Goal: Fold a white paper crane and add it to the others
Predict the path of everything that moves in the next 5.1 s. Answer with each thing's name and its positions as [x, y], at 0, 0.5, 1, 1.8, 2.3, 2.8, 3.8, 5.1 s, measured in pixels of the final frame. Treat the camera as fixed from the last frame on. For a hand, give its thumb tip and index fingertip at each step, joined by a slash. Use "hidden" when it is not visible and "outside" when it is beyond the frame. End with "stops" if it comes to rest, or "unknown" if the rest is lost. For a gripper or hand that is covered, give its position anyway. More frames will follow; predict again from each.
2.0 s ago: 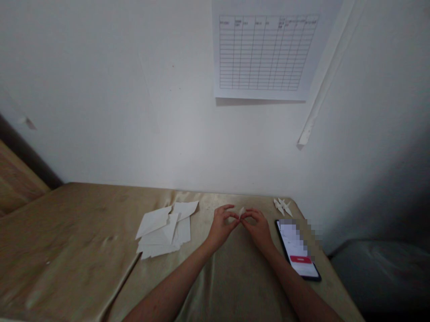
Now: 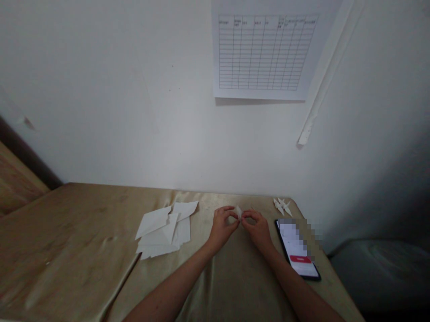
partly folded white paper crane: [239, 214] [239, 214] [239, 214] [238, 217] [238, 218] [236, 225] [235, 221] [239, 226]

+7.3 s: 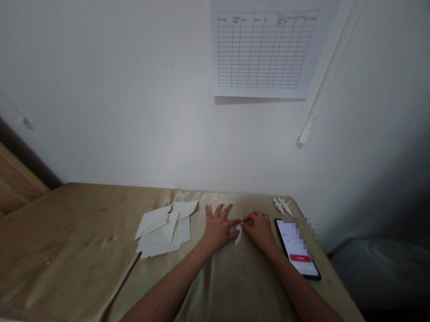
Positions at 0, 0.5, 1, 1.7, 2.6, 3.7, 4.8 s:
left hand: [239, 232]/[242, 221] [240, 233]/[242, 218] [240, 232]/[240, 215] [235, 227]/[235, 215] [235, 231]/[239, 219] [237, 242]/[237, 215] [236, 224]/[237, 216]

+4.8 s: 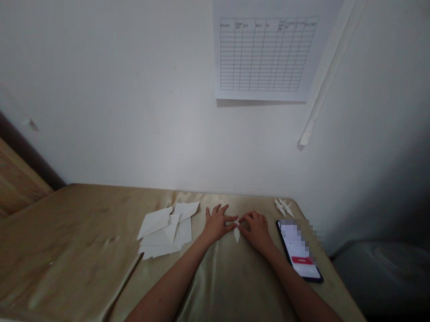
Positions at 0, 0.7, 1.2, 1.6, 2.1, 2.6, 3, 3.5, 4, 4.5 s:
left hand: [237, 226]/[238, 217] [237, 243]/[237, 217] [236, 243]/[235, 220] [235, 243]/[235, 222] [236, 240]/[235, 223] [238, 235]/[236, 227] [235, 230]/[235, 228] [235, 225]/[234, 226] stops
right hand: [239, 225]/[240, 222] [238, 242]/[240, 222] [239, 241]/[239, 217] [244, 229]/[237, 225] [242, 229]/[236, 228] [243, 227]/[237, 228] [241, 226]/[238, 227] stops

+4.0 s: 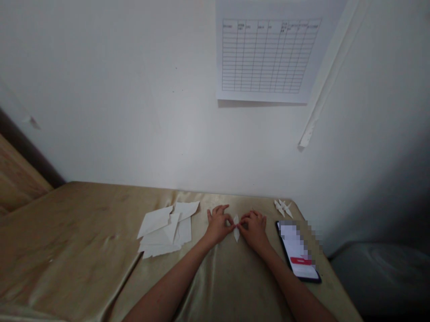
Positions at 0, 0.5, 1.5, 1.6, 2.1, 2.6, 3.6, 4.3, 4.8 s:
partly folded white paper crane: [236, 228] [236, 227] [237, 228] [236, 228] [236, 228] [237, 228] [237, 225] [235, 225] [241, 217]
left hand: [235, 227]/[233, 226] [234, 226]/[234, 225] [233, 226]/[235, 222] [234, 226]/[235, 224] [235, 226]/[237, 222] [235, 226]/[237, 218] [234, 227]/[236, 213] [233, 227]/[234, 222] [231, 221]/[234, 214]
right hand: [238, 225]/[239, 226] [239, 225]/[239, 227] [240, 226]/[241, 223] [240, 225]/[240, 224] [240, 224]/[240, 222] [240, 226]/[238, 216] [241, 223]/[239, 222] [240, 224]/[238, 222] [247, 221]/[244, 221]

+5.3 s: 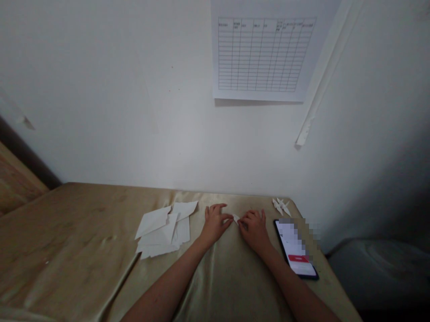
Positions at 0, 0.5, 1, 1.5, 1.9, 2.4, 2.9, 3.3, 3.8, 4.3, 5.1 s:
left hand: [231, 221]/[233, 218] [234, 225]/[235, 214] [231, 227]/[234, 222] [232, 231]/[234, 222] [235, 233]/[235, 222] [232, 226]/[234, 225] stops

